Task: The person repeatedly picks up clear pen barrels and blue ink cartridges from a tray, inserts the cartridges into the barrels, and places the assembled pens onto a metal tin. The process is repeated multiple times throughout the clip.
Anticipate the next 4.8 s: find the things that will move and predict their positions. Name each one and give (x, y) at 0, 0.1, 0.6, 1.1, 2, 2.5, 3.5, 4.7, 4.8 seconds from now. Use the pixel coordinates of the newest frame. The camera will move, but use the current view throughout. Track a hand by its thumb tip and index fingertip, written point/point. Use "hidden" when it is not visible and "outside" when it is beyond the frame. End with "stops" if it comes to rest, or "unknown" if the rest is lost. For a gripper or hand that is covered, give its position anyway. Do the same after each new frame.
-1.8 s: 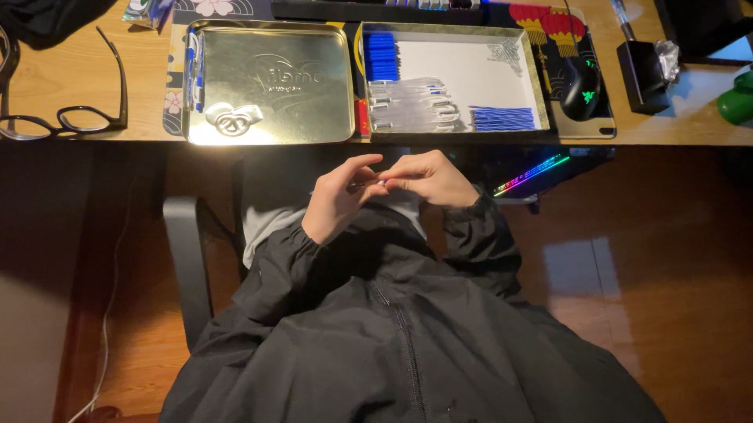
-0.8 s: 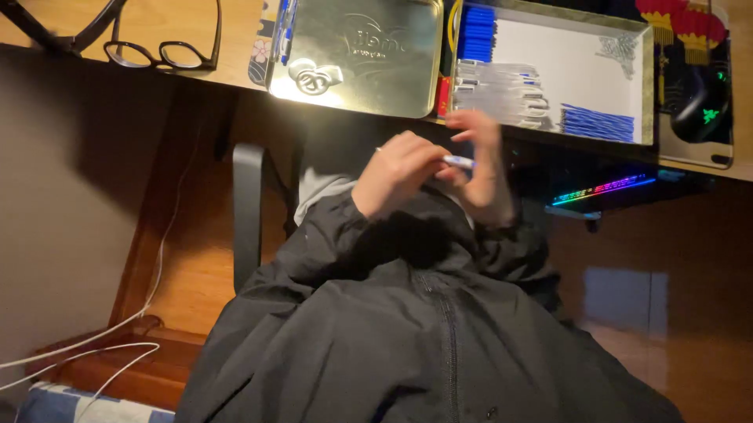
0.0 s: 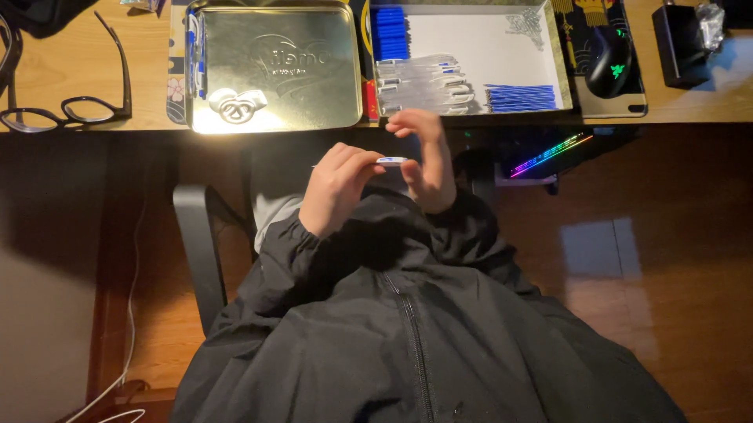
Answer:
assembled blue and clear pen: (361, 163) (368, 168) (366, 163) (360, 161) (340, 149) (266, 100) (197, 31) (206, 42) (206, 42)
left hand: (381, 164)/(381, 158) (391, 170)/(389, 165) (382, 165)/(384, 155) (380, 162)/(380, 157) (356, 150)/(350, 145) (273, 102)/(269, 103) (205, 71)/(207, 61) (395, 179)/(407, 167) (390, 174)/(405, 166)
right hand: (409, 172)/(396, 117) (390, 181)/(379, 127) (408, 178)/(393, 118) (411, 167)/(400, 118) (438, 132)/(442, 91) (457, 117)/(468, 81) (480, 108)/(466, 98) (428, 47)/(426, 48) (431, 49)/(430, 52)

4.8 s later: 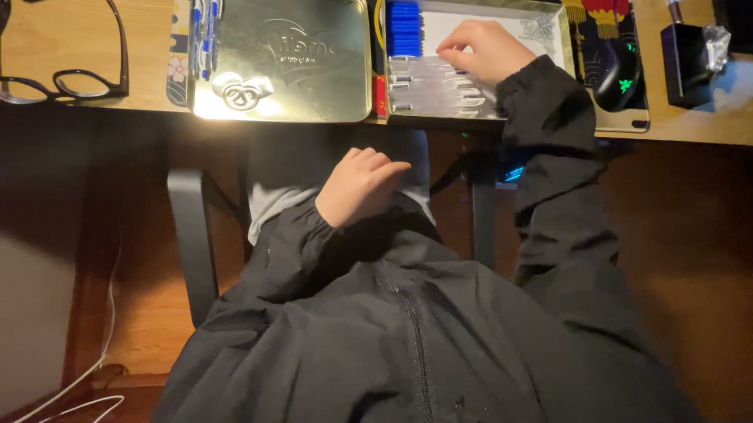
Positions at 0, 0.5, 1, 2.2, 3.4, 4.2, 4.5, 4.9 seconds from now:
clear pen barrel: (428, 60) (430, 57) (436, 31) (358, 162) (366, 156) (371, 167) (375, 165) (378, 165)
left hand: (392, 175)/(408, 169) (381, 168)/(398, 161) (385, 162)/(395, 153) (374, 151)/(385, 148) (381, 158)/(382, 146) (391, 169)/(395, 160) stops
right hand: (442, 51)/(440, 53) (450, 57)/(449, 56) (455, 37)/(456, 39) (523, 34)/(520, 41) (506, 44)/(505, 47) (399, 165)/(392, 159) (479, 95)/(478, 93) (516, 103)/(518, 99)

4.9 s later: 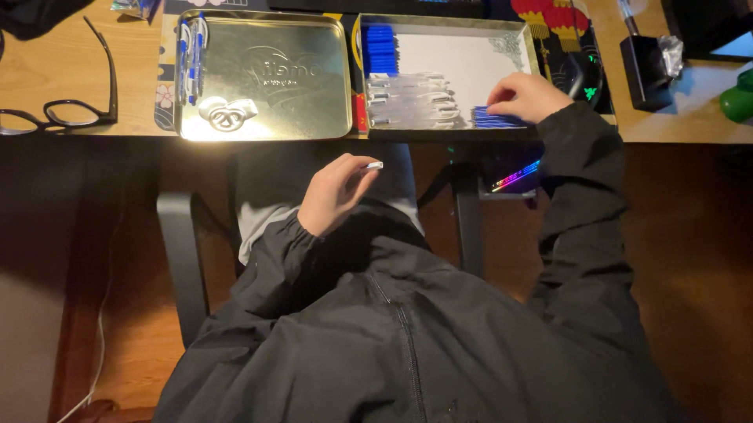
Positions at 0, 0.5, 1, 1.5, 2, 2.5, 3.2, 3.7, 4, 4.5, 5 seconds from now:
clear pen barrel: (359, 172) (357, 171) (346, 168) (338, 165) (341, 171) (345, 173) (344, 170) (346, 176) (342, 175) (341, 176) (319, 160)
thin blue ink cartridge: (499, 108) (498, 83) (417, 123) (409, 155) (406, 164) (400, 160) hidden hidden hidden hidden hidden
left hand: (375, 174)/(377, 165) (372, 173)/(376, 162) (364, 167)/(373, 148) (357, 158)/(362, 144) (366, 167)/(370, 157) (368, 169)/(371, 161) (367, 165)/(364, 150) (370, 170)/(369, 166) (366, 170)/(364, 166) (365, 170)/(364, 167) (344, 153)/(346, 144)
right hand: (489, 110)/(490, 107) (494, 82)/(493, 86) (431, 136)/(411, 126) (429, 196)/(388, 132) (463, 161)/(389, 163) (454, 144)/(387, 166) (431, 39)/(425, 65) (389, 38)/(393, 38) (390, 44)/(393, 42) (399, 41)/(403, 46) (379, 128)/(373, 122)

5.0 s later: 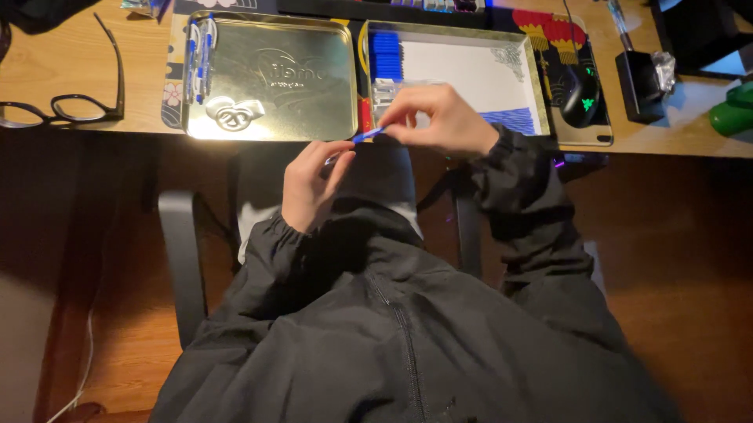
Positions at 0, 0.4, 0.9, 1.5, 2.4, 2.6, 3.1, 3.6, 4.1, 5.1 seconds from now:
clear pen barrel: (327, 161) (339, 166) (337, 172) (342, 172) (355, 175) (357, 176) (347, 161) (351, 174) (362, 185) (355, 167)
blue pen plunger: (368, 135) (370, 152) (369, 156) (369, 159) hidden hidden (373, 153) (392, 169) (390, 167) (385, 161)
left hand: (352, 155)/(354, 146) (360, 160)/(362, 151) (361, 165)/(363, 154) (365, 164)/(365, 155) (374, 179)/(364, 163) (359, 179)/(355, 171) (358, 165)/(358, 156) (365, 175)/(364, 170) (378, 187)/(376, 181) (364, 173)/(367, 156)
right hand: (388, 131)/(382, 125) (388, 147)/(383, 144) (388, 153)/(379, 150) (377, 158)/(382, 156) (369, 169)/(369, 170) (376, 173)/(374, 169) (408, 164)/(401, 132) (415, 171)/(400, 138) (368, 196)/(368, 160) (428, 178)/(401, 150)

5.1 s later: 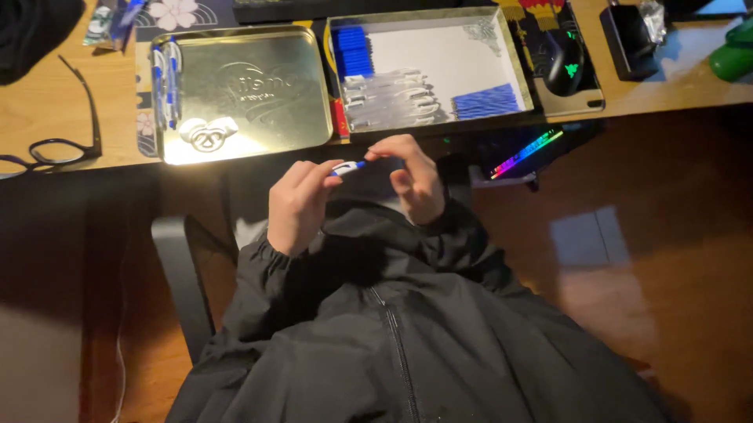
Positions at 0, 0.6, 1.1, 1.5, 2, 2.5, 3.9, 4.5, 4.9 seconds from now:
clear pen barrel: (326, 176) (235, 122) (230, 103) (203, 83) (178, 74) (186, 88) stops
blue pen plunger: (360, 165) (202, 146) hidden hidden hidden hidden hidden hidden hidden
clear pen barrel: hidden hidden hidden hidden hidden hidden (368, 192) (361, 170) (367, 179)
left hand: (340, 180)/(342, 161) (231, 128)/(221, 123) (223, 121)/(227, 126) (206, 100)/(201, 107) (196, 92)/(185, 103) (243, 91)/(232, 75) (373, 201)/(379, 212) (364, 183)/(363, 182) (371, 190)/(371, 190)
right hand: (400, 178)/(373, 151) (380, 167)/(365, 156) (383, 167)/(364, 155) (373, 168)/(356, 170) (386, 152)/(371, 146) (433, 78)/(428, 88) (370, 194)/(366, 190) (485, 45)/(492, 62) (477, 50)/(492, 56)

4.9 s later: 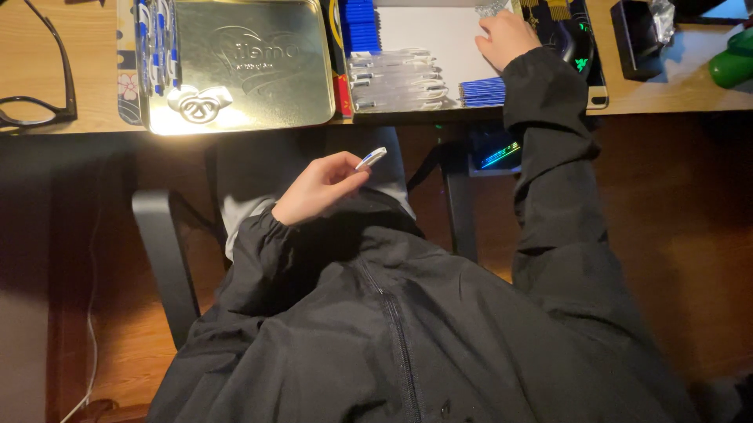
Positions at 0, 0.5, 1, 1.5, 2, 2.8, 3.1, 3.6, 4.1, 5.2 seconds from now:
clear pen barrel: (364, 165) (362, 164) (350, 154) (355, 160) (357, 161) (357, 155) (358, 155) (358, 157) (341, 148) (344, 157)
thin blue ink cartridge: hidden hidden hidden hidden hidden hidden (490, 86) (483, 78) (444, 58) (391, 128)
left hand: (367, 177)/(367, 176) (365, 176)/(365, 177) (351, 160)/(356, 149) (356, 167)/(361, 154) (359, 169)/(365, 155) (356, 163)/(361, 152) (357, 164)/(363, 154) (358, 165)/(363, 154) (349, 156)/(350, 144) (355, 165)/(364, 137)
right hand: (482, 36)/(496, 43) (483, 35)/(480, 43) (433, 61)/(434, 60) (385, 153)/(377, 151) (384, 154)/(374, 152) (474, 80)/(477, 81) (478, 83)/(481, 83) (478, 72)/(486, 77) (453, 71)/(439, 68) (379, 135)/(372, 133)

